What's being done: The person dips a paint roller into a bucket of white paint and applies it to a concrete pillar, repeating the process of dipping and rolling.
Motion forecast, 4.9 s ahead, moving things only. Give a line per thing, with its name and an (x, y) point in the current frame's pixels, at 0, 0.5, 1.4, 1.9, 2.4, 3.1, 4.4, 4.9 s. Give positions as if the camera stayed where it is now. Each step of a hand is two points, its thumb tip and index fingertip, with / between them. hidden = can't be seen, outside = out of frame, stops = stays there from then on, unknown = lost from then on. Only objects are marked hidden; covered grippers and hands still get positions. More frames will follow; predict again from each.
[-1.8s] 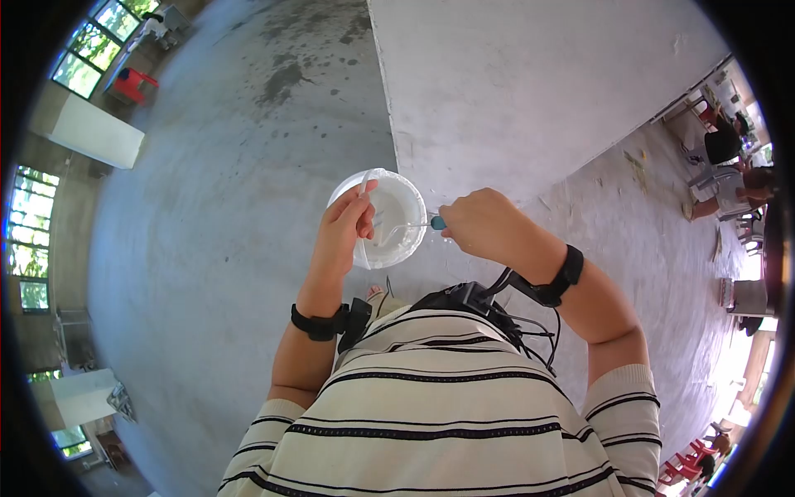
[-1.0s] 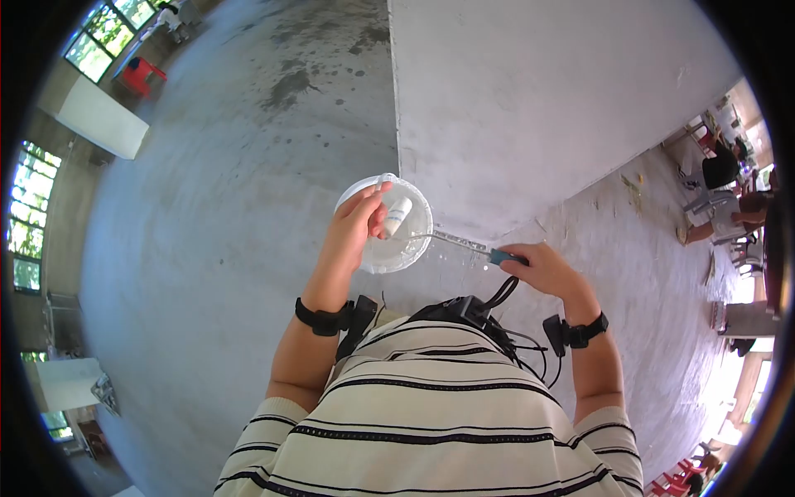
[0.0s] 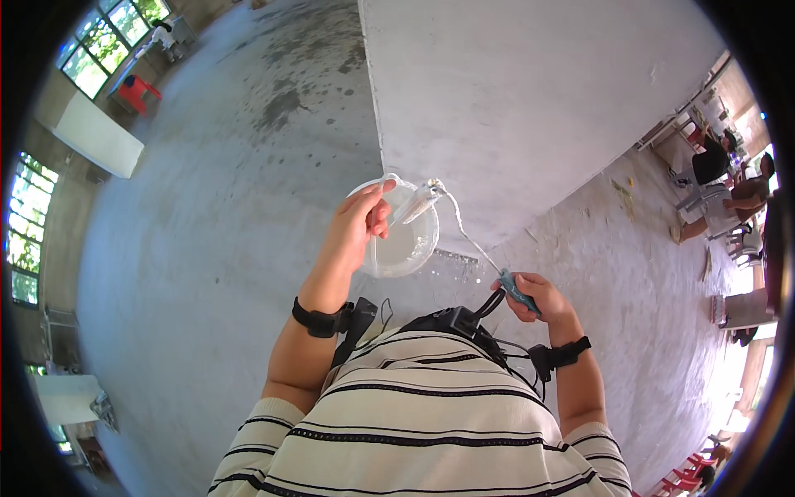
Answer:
white plastic paint bucket: (393, 227) (396, 226) (402, 222) (399, 223) (399, 224) (399, 225) (349, 236) (327, 238)
paint roller with blue handle: (466, 234) (470, 237) (471, 236) (467, 239) (461, 250) (457, 251) hidden hidden
right hand: (519, 276)/(498, 291) (518, 276)/(498, 290) (521, 277)/(499, 293) (516, 282)/(497, 294) (508, 291)/(496, 291) (511, 287)/(510, 266) unknown

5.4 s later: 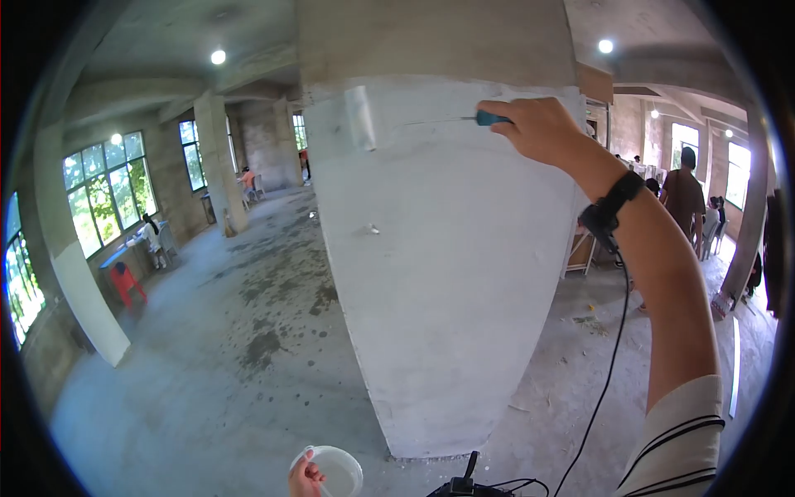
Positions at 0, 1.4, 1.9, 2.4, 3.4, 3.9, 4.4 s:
white plastic paint bucket: (329, 473) (337, 461) (339, 476) (331, 475) (330, 468) (336, 468) (349, 463)
paint roller with blue handle: (422, 122) (595, 161) (417, 147) (505, 145) (419, 131) (544, 137) (604, 146)
left hand: (308, 461)/(315, 463) (322, 458)/(321, 448) (308, 474)/(307, 464) (309, 468)/(309, 460) (314, 469)/(312, 455) (316, 473)/(312, 458) (319, 470)/(317, 460)
right hand: (497, 127)/(485, 108) (648, 187)/(639, 162) (486, 154)/(472, 135) (571, 164)/(559, 142) (488, 140)/(475, 122) (601, 158)/(592, 136) (658, 172)/(649, 148)

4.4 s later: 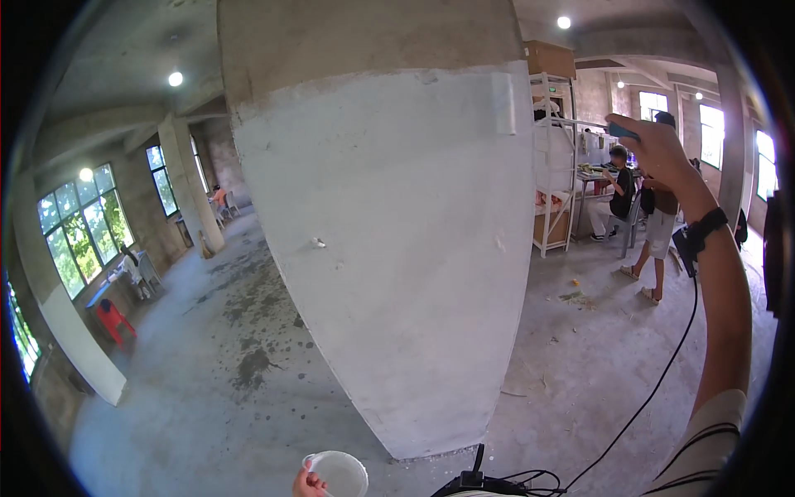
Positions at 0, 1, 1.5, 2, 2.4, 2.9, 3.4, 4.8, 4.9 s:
white plastic paint bucket: (337, 476) (313, 490) (338, 477) (337, 482) (321, 489) (338, 477) (347, 482) (351, 477) (355, 479)
paint roller with blue handle: (559, 121) (411, 106) (574, 121) (373, 105) (386, 108) (573, 163) (538, 165) (521, 301) (515, 338)
left hand: (308, 486)/(305, 477) (288, 489)/(293, 486) (316, 481)/(315, 472) (312, 482)/(313, 476) (299, 490)/(304, 485) (308, 471)/(313, 469) (312, 467)/(320, 462) (317, 469)/(325, 464) (319, 469)/(326, 466)
right hand: (623, 141)/(611, 116) (495, 109)/(480, 89) (637, 148)/(625, 123) (451, 109)/(439, 90) (465, 116)/(453, 94) (614, 211)/(613, 190) (547, 232)/(556, 197) (517, 356)/(529, 335) (509, 383)/(519, 364)

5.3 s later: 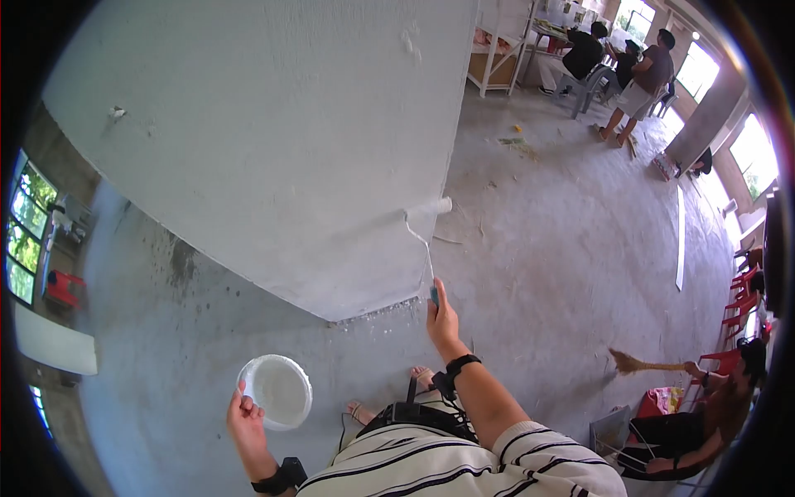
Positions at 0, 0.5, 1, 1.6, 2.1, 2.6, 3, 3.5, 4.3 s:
white plastic paint bucket: (275, 391) (275, 390) (279, 387) (284, 382) (287, 379) (272, 397) (274, 394) (267, 408) (261, 410)
paint roller with blue handle: (427, 248) (446, 154) (431, 255) (443, 219) (419, 261) (370, 172) (375, 236) (376, 192) (386, 272)
left hand: (234, 393)/(243, 384) (233, 392)/(242, 381) (237, 387)/(246, 377) (241, 380)/(251, 372) (242, 382)/(252, 371) (231, 395)/(240, 385) (232, 400)/(241, 390) (228, 414)/(235, 402) (221, 418)/(227, 407)
right hand: (430, 302)/(439, 278) (440, 230)/(455, 201) (437, 307)/(443, 284) (443, 273)/(453, 249) (432, 312)/(441, 297) (387, 251)/(399, 241) (381, 286)/(391, 277) (375, 260)/(380, 257) (392, 315)/(400, 315)

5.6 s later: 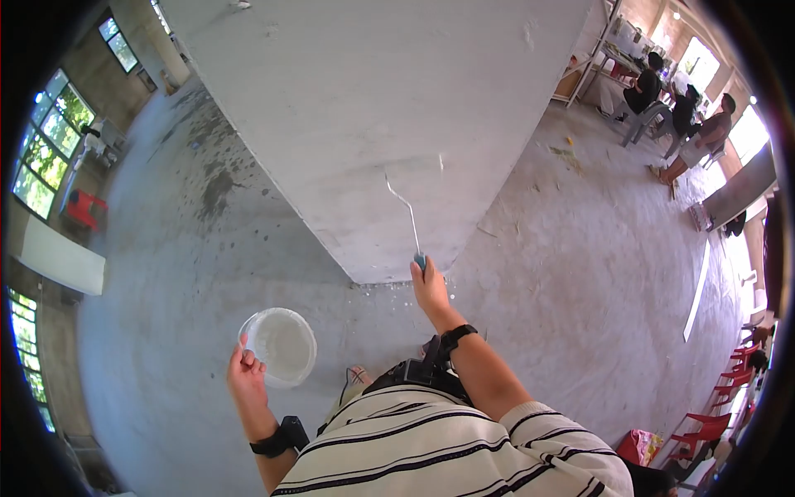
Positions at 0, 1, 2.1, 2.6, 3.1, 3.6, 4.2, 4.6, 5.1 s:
white plastic paint bucket: (278, 348) (268, 364) (258, 371) stops
paint roller with blue handle: (411, 211) (406, 237) (388, 206) (395, 226) (367, 168) (426, 240) (408, 137) (418, 241) (414, 79)
left hand: (236, 348)/(244, 336) (227, 367)/(235, 356) (218, 377)/(225, 363) (220, 369)/(228, 356) (217, 375)/(223, 362) (214, 369)/(221, 354) (217, 364)/(224, 351) (212, 367)/(218, 354) (214, 371)/(220, 356)
right hand: (412, 265)/(420, 263) (405, 282)/(411, 283) (390, 257)/(397, 261) (400, 274)/(407, 276) (376, 222)/(387, 219) (431, 280)/(437, 284) (415, 201)/(412, 215) (421, 276)/(418, 292) (416, 156)/(410, 181)

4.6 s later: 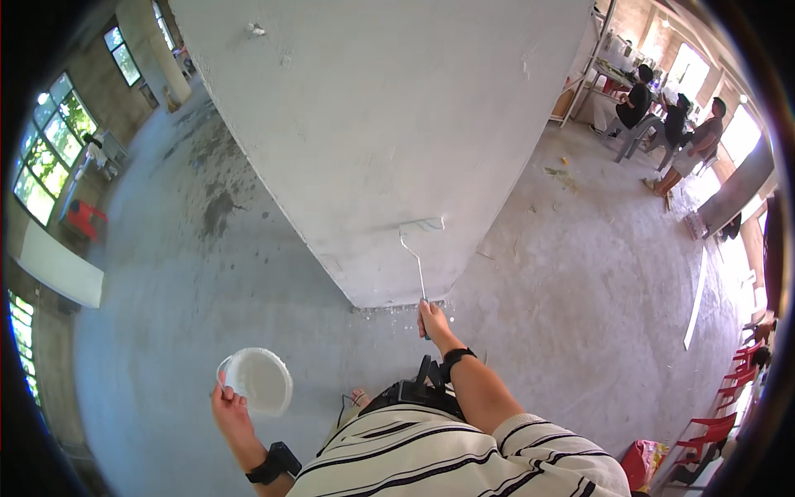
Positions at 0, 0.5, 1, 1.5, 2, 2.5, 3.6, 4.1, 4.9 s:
white plastic paint bucket: (257, 383) (260, 384) (262, 386) (260, 386) (260, 388) (270, 382) (269, 383) (271, 383) (278, 377)
paint roller with blue handle: (419, 263) (416, 108) (415, 250) (402, 211) (392, 207) (439, 237) (431, 239) (472, 147) (458, 235)
left hand: (215, 385)/(222, 372) (217, 388)/(223, 374) (219, 387)/(226, 374) (220, 391)/(227, 378) (221, 392)/(226, 379) (228, 384)/(236, 373) (229, 378)/(235, 367) (229, 380)/(235, 367) (237, 371)/(244, 359)
right hand: (422, 298)/(420, 314) (418, 181)/(413, 206) (419, 285)/(418, 299) (408, 257)/(409, 272) (400, 254)/(403, 264) (436, 283)/(432, 299) (432, 281)/(426, 297) (471, 209)/(463, 231) (463, 278)/(456, 297)

